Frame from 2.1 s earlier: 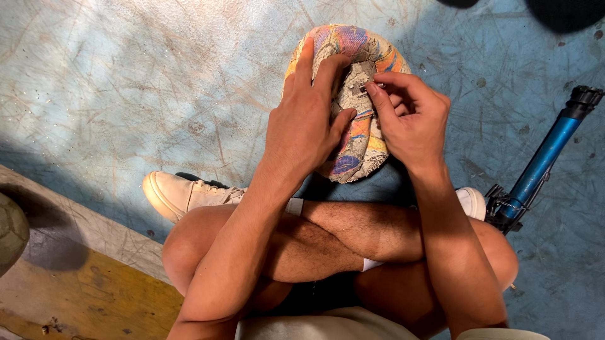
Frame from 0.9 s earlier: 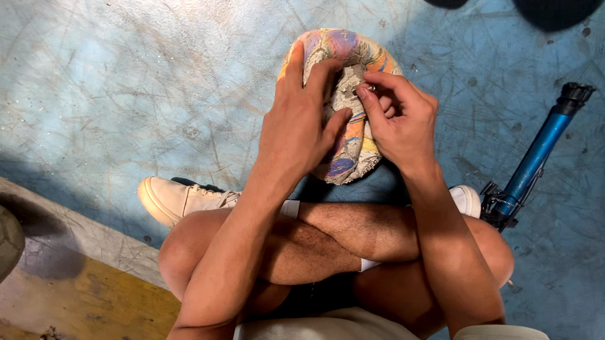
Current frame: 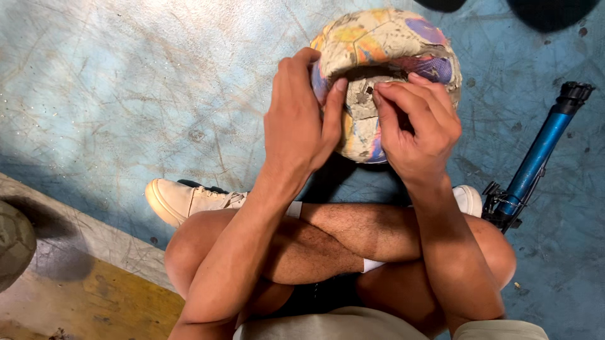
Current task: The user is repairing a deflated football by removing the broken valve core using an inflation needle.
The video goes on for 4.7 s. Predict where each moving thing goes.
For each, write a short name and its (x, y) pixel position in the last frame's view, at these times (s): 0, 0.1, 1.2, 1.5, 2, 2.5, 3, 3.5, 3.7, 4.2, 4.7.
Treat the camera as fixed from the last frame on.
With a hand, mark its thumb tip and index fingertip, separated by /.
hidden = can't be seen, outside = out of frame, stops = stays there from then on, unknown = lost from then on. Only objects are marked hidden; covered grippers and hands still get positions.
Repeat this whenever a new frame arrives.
worn multicolored deflated football: (384, 83) (381, 87) (379, 103) (378, 101) (375, 100) (370, 97) (365, 101) stops
small metal inflation needle: (375, 88) (369, 86) (372, 95) (363, 93) (359, 91) (354, 99) (354, 95) (352, 95) (356, 97) (369, 87) (356, 96)
left hand: (338, 80)/(318, 56) (337, 88)/(312, 42) (346, 112)/(331, 50) (347, 112)/(332, 49) (350, 114)/(331, 50) (352, 118)/(333, 53) stops
right hand: (375, 91)/(379, 91) (377, 90)/(376, 85) (366, 94)/(377, 82) (359, 89)/(372, 91) (357, 90)/(370, 88) (355, 102)/(354, 98) (354, 95)/(351, 86) (354, 96)/(352, 90) (353, 96)/(351, 89) (369, 87)/(370, 78) (358, 94)/(358, 89)

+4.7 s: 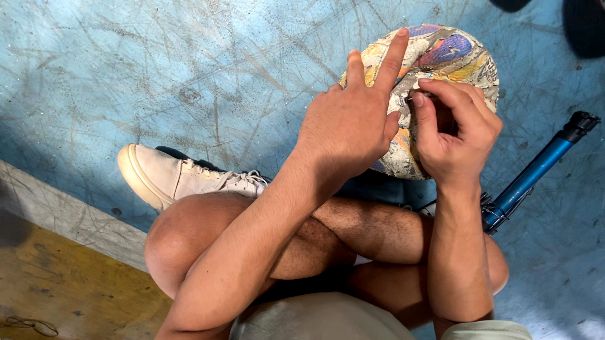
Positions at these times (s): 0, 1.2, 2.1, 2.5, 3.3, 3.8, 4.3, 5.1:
worn multicolored deflated football: (421, 100) (421, 100) (422, 100) (421, 99) (430, 106) (432, 139) (405, 163) (449, 175)
small metal inflation needle: (417, 93) (418, 96) (426, 95) (425, 93) hidden hidden hidden (411, 191)
left hand: (399, 115)/(403, 35) (402, 116)/(403, 35) (402, 115)/(402, 36) (403, 115)/(403, 36) (397, 109)/(401, 29) (394, 140)/(390, 57) (361, 163)/(343, 117) (421, 209)/(405, 113)
right hand: (420, 91)/(422, 85) (424, 91)/(430, 87) (425, 88)/(433, 86) (423, 88)/(429, 84) (417, 87)/(420, 88) (406, 150)/(412, 143) (374, 174)/(379, 167) (413, 198)/(410, 187)

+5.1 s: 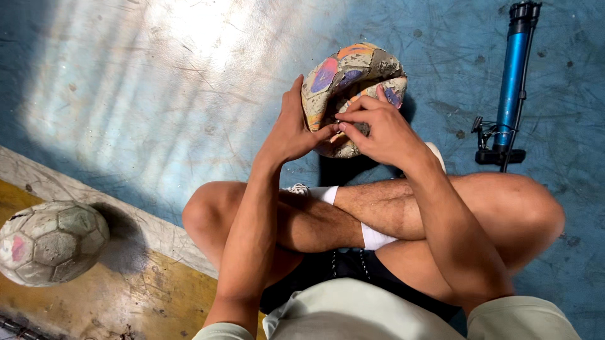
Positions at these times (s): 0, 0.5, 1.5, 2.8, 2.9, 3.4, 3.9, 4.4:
worn multicolored deflated football: (354, 97) (354, 100) (347, 124) (351, 121) (351, 121) (355, 118) stops
left hand: (340, 127)/(300, 73) (342, 131)/(308, 80) (337, 152)/(304, 99) (335, 153)/(301, 106) (334, 153)/(302, 107) (334, 153)/(308, 113) (338, 150)/(313, 113) (337, 148)/(313, 114)
right hand: (341, 127)/(338, 121) (344, 131)/(345, 106) (341, 147)/(343, 118) (339, 143)/(346, 115) (340, 141)/(346, 115) (342, 139)/(352, 117) (341, 142)/(358, 132) (342, 141)/(358, 133)

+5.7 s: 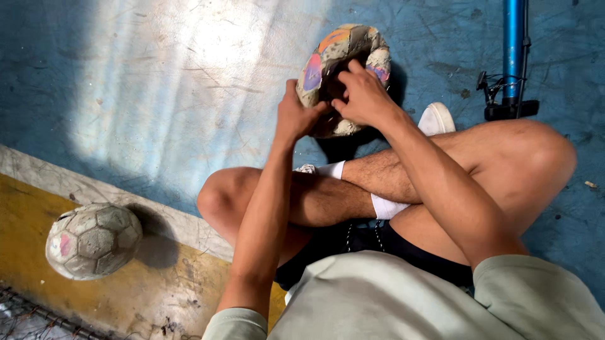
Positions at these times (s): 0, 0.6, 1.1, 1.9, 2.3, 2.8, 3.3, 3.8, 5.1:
worn multicolored deflated football: (344, 79) (339, 66) (337, 64) (320, 63) (327, 69) (330, 47) (328, 56) (309, 66) (324, 78)
left hand: (324, 103)/(301, 84) (296, 61)/(285, 42) (297, 67)/(296, 44) (286, 74)/(284, 75) (289, 70)/(299, 69) (283, 50)/(307, 51) (279, 56)/(308, 57) (311, 67)/(303, 36) (312, 74)/(283, 53)
right hand: (336, 103)/(344, 94) (351, 74)/(382, 33) (354, 61)/(377, 32) (346, 51)/(363, 28) (376, 33)/(335, 50) (371, 34)/(353, 42) (358, 47)/(363, 44) (335, 49)/(331, 31) (337, 67)/(354, 43)

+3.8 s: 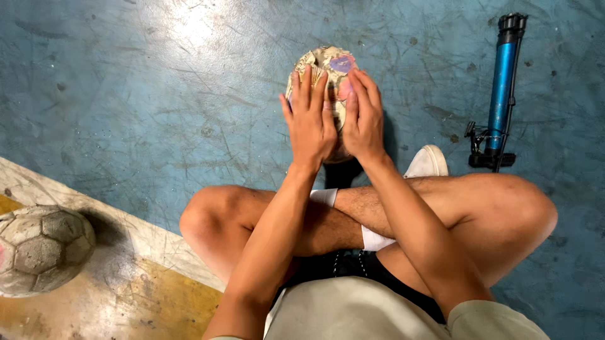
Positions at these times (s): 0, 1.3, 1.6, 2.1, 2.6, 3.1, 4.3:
worn multicolored deflated football: (324, 101) (332, 111) (332, 118) (331, 139) (336, 127) (337, 137) (343, 149)
left hand: (325, 101)/(323, 69) (323, 107)/(292, 77) (333, 121)/(296, 95) (331, 164)/(293, 120) (336, 154)/(289, 111) (342, 168)/(297, 118) (348, 188)/(301, 133)
right hand: (355, 91)/(352, 71) (347, 102)/(367, 82) (339, 122)/(363, 94) (339, 164)/(358, 131) (336, 162)/(370, 118) (336, 173)/(359, 131) (349, 185)/(369, 165)

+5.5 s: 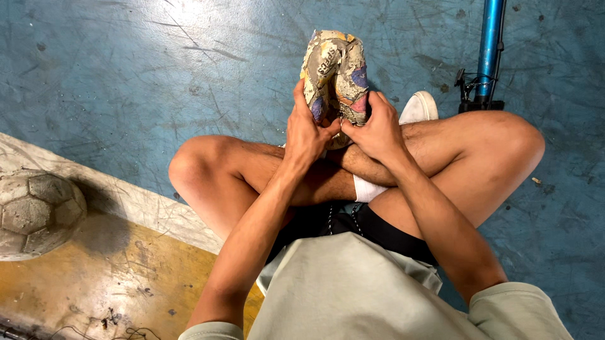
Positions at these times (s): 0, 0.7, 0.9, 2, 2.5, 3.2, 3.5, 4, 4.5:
worn multicolored deflated football: (334, 87) (334, 84) (334, 84) (324, 81) (321, 91) (318, 91) (313, 92) (306, 75) (327, 80)
small metal inflation needle: hidden hidden hidden (328, 90) (328, 90) (318, 95) (313, 102) (308, 84) hidden
left hand: (338, 122)/(302, 78) (339, 116)/(310, 87) (335, 117)/(310, 89) (292, 54)/(310, 73) (330, 98)/(320, 97) (342, 106)/(326, 108) (329, 103)/(320, 106) (312, 86)/(307, 91) (323, 94)/(314, 88)
right hand: (345, 123)/(360, 112) (339, 118)/(352, 97) (343, 118)/(355, 97) (373, 66)/(368, 66) (363, 85)/(361, 61) (354, 84)/(359, 63) (347, 86)/(352, 67) (333, 131)/(353, 65) (356, 129)/(377, 75)

